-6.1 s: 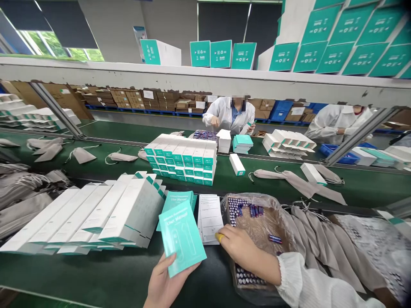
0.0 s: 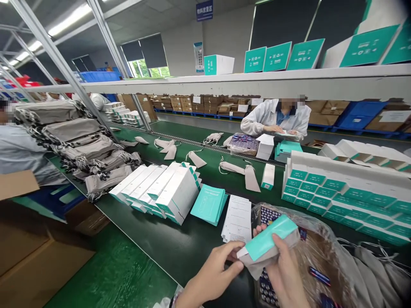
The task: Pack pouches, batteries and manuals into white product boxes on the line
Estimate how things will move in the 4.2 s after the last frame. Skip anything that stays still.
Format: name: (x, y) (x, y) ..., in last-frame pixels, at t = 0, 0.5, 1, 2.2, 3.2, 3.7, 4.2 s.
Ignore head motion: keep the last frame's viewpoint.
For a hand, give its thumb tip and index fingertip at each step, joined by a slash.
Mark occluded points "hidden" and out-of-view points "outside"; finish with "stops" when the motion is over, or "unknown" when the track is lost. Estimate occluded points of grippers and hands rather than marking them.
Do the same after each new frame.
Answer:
teal user manual: (270, 239) (257, 238) (267, 246) (266, 229) (250, 236) (274, 232) (261, 234)
white instruction leaflet: (243, 253) (237, 259) (243, 267) hidden hidden hidden hidden
gray drawstring pouch: (273, 252) (260, 253) (274, 259) (282, 233) (266, 239) (302, 237) (281, 239)
white and teal product box: (163, 180) (163, 180) (166, 178) (235, 271) (245, 247) (247, 250) (249, 251)
left hand: (245, 266)/(248, 245) (234, 255)/(231, 267) (176, 174)/(167, 172) (245, 281)/(253, 247) (251, 250)/(246, 229) (255, 252)/(247, 231) (257, 254)/(249, 231)
right hand: (268, 232)/(265, 226) (259, 228)/(257, 227) (271, 238)/(268, 227) (264, 225)/(261, 216) (245, 243)/(256, 222) (272, 229)/(283, 211) (256, 235)/(265, 219)

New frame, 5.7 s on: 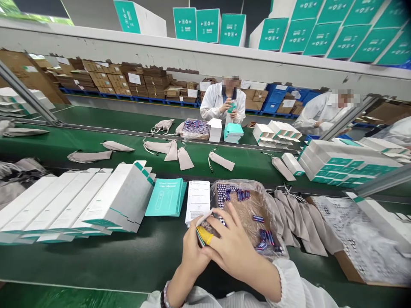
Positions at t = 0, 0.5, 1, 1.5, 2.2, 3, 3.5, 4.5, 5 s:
gray drawstring pouch: (209, 228) (204, 234) (208, 231) (205, 232) (195, 235) (204, 225) (206, 228) hidden hidden
white and teal product box: (206, 231) (206, 231) (209, 228) (206, 227) (194, 228) (199, 224) (199, 225) (198, 220) (201, 214)
left hand: (213, 235)/(207, 217) (213, 237)/(205, 219) (219, 240)/(207, 217) (217, 239)/(204, 218) (206, 243)/(195, 221) (216, 232)/(202, 215) (214, 243)/(207, 218) (202, 240)/(200, 238) (195, 239)/(199, 239)
right hand: (201, 248)/(199, 234) (259, 214)/(253, 217) (244, 213)/(242, 213) (226, 220)/(222, 217) (212, 208)/(208, 204) (205, 235)/(213, 207) (204, 227)/(202, 210) (207, 233)/(200, 223) (208, 236)/(195, 232)

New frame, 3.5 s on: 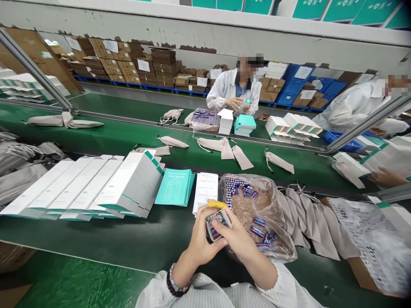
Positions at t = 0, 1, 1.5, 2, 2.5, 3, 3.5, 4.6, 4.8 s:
white and teal product box: (218, 227) (214, 222) (215, 217) (245, 185) (225, 144) (287, 136) stops
teal user manual: (174, 187) (174, 187) (174, 187) (174, 187) (175, 185) (167, 190) (169, 216) (194, 217) (193, 227)
white instruction leaflet: (206, 190) (206, 190) (206, 190) (206, 190) (206, 190) (206, 190) (205, 194) (205, 221) (204, 227)
gray drawstring pouch: hidden (204, 148) (204, 148) (204, 148) (204, 148) (204, 148) (204, 148) (237, 155) (237, 155)
left hand: (223, 238)/(216, 212) (210, 233)/(208, 231) (203, 232)/(208, 232) (183, 209)/(183, 198) (177, 183)/(167, 173) (162, 190)/(163, 186) (163, 213)/(161, 206) (202, 214)/(197, 206) (201, 217)/(194, 212)
right hand: (213, 221)/(211, 204) (216, 227)/(209, 217) (216, 230)/(204, 226) (256, 186)/(262, 175) (224, 151)/(225, 152) (210, 165)/(211, 160) (209, 213)/(208, 215) (236, 165)/(238, 163) (236, 162)/(239, 158)

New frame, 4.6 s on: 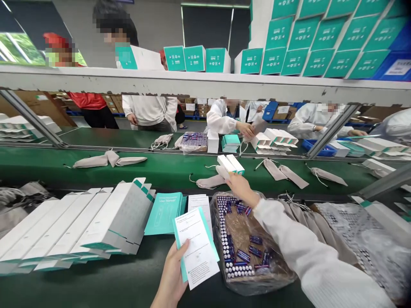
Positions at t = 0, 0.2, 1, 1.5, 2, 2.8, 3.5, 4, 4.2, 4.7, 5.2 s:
teal user manual: (187, 245) (186, 257) (208, 248) (193, 248) (216, 251) (197, 239) (199, 228) (202, 227) (178, 231) (197, 233) (216, 220)
white instruction leaflet: (196, 247) (197, 255) (196, 247) (188, 248) (213, 251) (212, 214) (198, 217) (197, 220) hidden hidden hidden
gray drawstring pouch: (223, 174) (225, 173) (226, 222) (230, 240) (229, 220) (204, 241) (192, 238) (193, 240) (193, 236) (204, 222) (217, 230)
left hand: (194, 240)/(189, 232) (193, 244)/(187, 239) (190, 234)/(195, 229) (188, 241)/(194, 237) (208, 245)/(210, 238) (207, 243)/(204, 223) (190, 227)/(198, 225) (191, 228)/(194, 223) (188, 226)/(186, 218) (207, 241)/(195, 216) (207, 256)/(203, 227)
right hand: (225, 183)/(227, 180) (226, 179)/(228, 175) (239, 214)/(223, 213) (235, 251)/(219, 229) (230, 213)/(228, 200) (206, 226)/(206, 207) (212, 237)/(200, 237) (212, 250)/(199, 247) (214, 235)/(206, 231) (196, 234)/(200, 214) (219, 213)/(216, 206)

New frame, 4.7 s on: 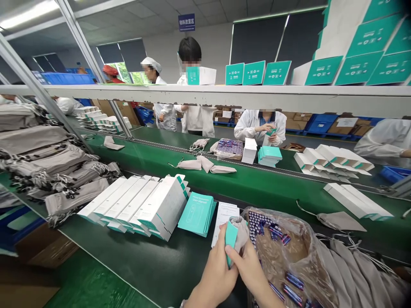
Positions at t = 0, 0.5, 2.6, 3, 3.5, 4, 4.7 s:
teal user manual: (230, 242) (252, 236) (279, 231) (270, 210) (251, 207) (228, 232) (216, 246)
gray drawstring pouch: (240, 234) (256, 248) (291, 241) (271, 227) (261, 217) (246, 230) (229, 242)
white and teal product box: (164, 205) (164, 205) (214, 230) (228, 233) (227, 240) (221, 239) (222, 251)
left hand: (239, 256)/(229, 224) (240, 271)/(235, 239) (213, 250)/(204, 217) (214, 254)/(221, 223) (216, 256)/(229, 226) (232, 244)/(227, 230) (235, 252)/(226, 232)
right hand: (228, 243)/(232, 223) (255, 229)/(250, 221) (286, 217)/(276, 211) (278, 205)/(274, 198) (251, 202)/(256, 194) (226, 232)/(234, 206) (230, 251)/(238, 223)

